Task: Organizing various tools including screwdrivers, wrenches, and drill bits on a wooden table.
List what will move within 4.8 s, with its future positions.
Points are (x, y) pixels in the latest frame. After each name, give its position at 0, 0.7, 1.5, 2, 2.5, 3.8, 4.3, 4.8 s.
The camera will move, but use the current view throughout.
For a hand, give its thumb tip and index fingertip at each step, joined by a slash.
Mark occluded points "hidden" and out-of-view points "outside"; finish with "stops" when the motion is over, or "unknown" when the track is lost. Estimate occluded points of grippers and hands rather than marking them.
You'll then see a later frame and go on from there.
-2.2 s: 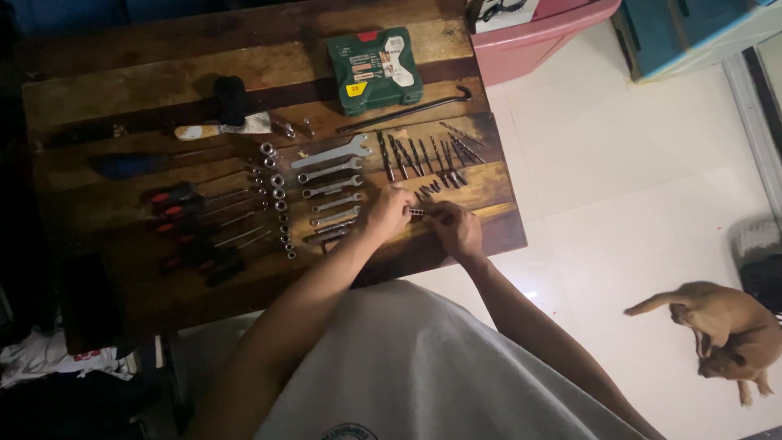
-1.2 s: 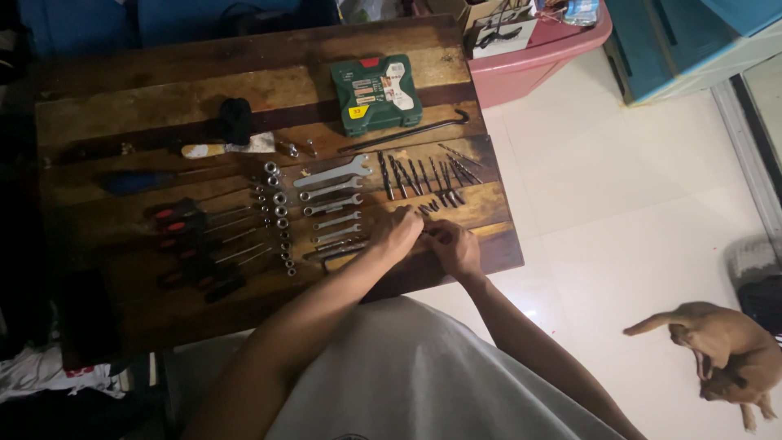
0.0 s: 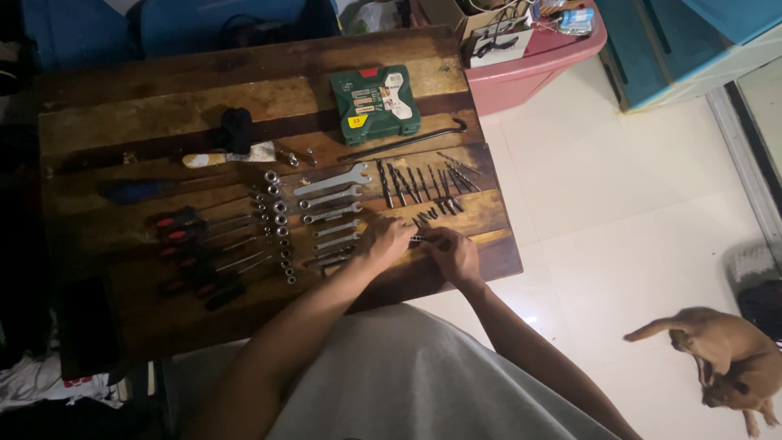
left hand: (405, 233)/(408, 234) (402, 231)/(404, 234) (410, 235)/(406, 238) (410, 223)/(410, 219) (411, 216)/(415, 215) (403, 230)/(408, 231) (414, 231)/(417, 232) (402, 229)/(405, 229)

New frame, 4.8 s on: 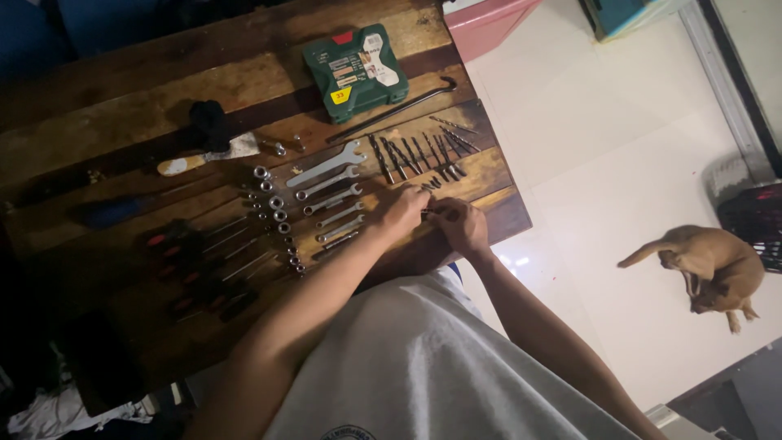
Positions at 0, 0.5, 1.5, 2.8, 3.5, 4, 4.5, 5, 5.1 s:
short metal screwdriver bit: hidden hidden hidden hidden hidden (422, 184) (414, 192) (406, 205) (406, 207)
left hand: (417, 205)/(421, 204) (423, 203)/(425, 203) (419, 206)/(421, 210) (416, 193)/(420, 191) (419, 190)/(419, 186) (420, 186)/(423, 182) (419, 190)/(414, 188) (410, 208)/(403, 205) (411, 210)/(407, 204)

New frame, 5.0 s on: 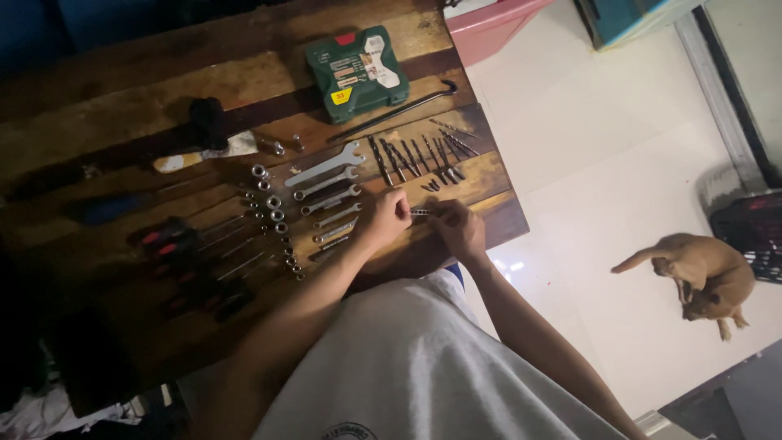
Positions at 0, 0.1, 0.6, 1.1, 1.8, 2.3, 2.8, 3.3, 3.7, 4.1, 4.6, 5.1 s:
short metal screwdriver bit: (404, 209) (404, 211) (420, 210) hidden hidden hidden hidden hidden hidden hidden hidden hidden
left hand: (408, 213)/(402, 209) (409, 214)/(405, 209) (423, 211)/(419, 207) (426, 215)/(422, 209) (423, 213)/(429, 207) (424, 217)/(420, 213) (423, 220)/(422, 209) (422, 215)/(418, 215) (423, 216)/(419, 215) (422, 202)/(418, 200) (424, 193)/(422, 186) (426, 192)/(424, 190)

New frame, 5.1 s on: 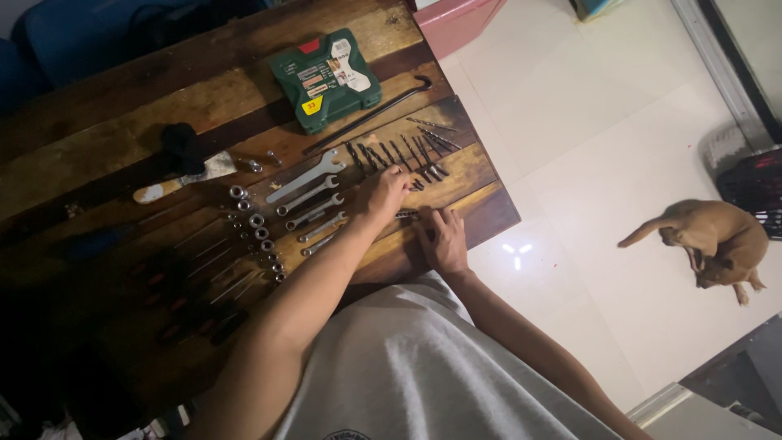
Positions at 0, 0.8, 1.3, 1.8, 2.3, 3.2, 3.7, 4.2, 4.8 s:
short metal screwdriver bit: (409, 187) (410, 209) (413, 211) hidden hidden hidden hidden hidden hidden
left hand: (408, 191)/(405, 189) (408, 213)/(402, 208) (408, 213)/(410, 210) (399, 222)/(395, 221) (409, 210)/(410, 210) stops

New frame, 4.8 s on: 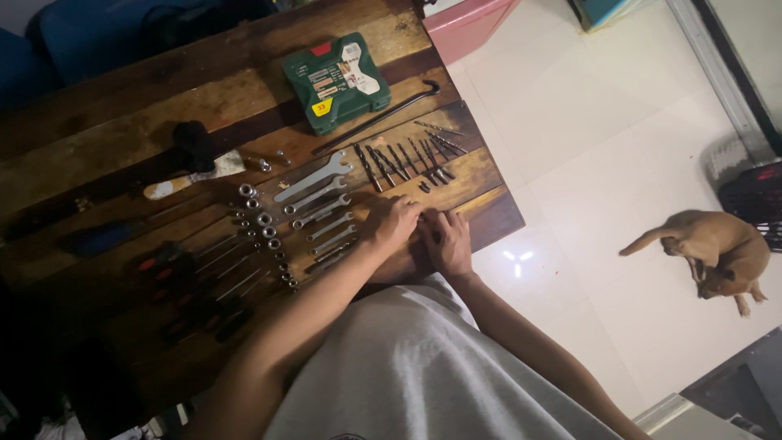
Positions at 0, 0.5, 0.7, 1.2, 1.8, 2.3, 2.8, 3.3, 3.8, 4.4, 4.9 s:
short metal screwdriver bit: (422, 188) (422, 188) (422, 188) (422, 188) (422, 189) (415, 203) (417, 209) hidden hidden hidden hidden
left hand: (415, 214)/(415, 213) (413, 195)/(409, 196) (411, 189)/(410, 185) (418, 188)/(417, 185) (417, 189)/(416, 187) (414, 204)/(412, 200) (413, 208)/(413, 206) (420, 211)/(426, 198) (418, 213)/(422, 206) (415, 211)/(414, 212) (420, 210)/(418, 214)

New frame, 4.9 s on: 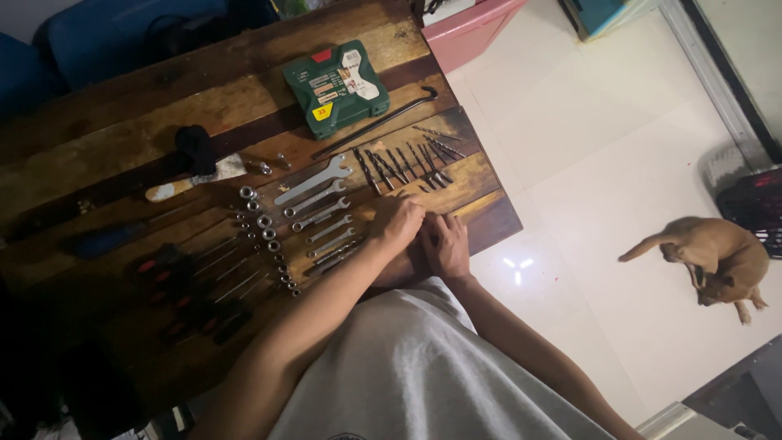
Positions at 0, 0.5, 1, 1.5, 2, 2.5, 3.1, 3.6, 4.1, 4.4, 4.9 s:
left hand: (420, 215)/(418, 218) (422, 220)/(418, 214) (420, 216)/(416, 217) (419, 216)/(417, 217) (425, 211)/(417, 208) (418, 185)/(421, 184) (416, 183)/(414, 187) (420, 195)/(416, 194) (414, 215)/(411, 214) (419, 214)/(416, 211) (423, 215)/(423, 215)

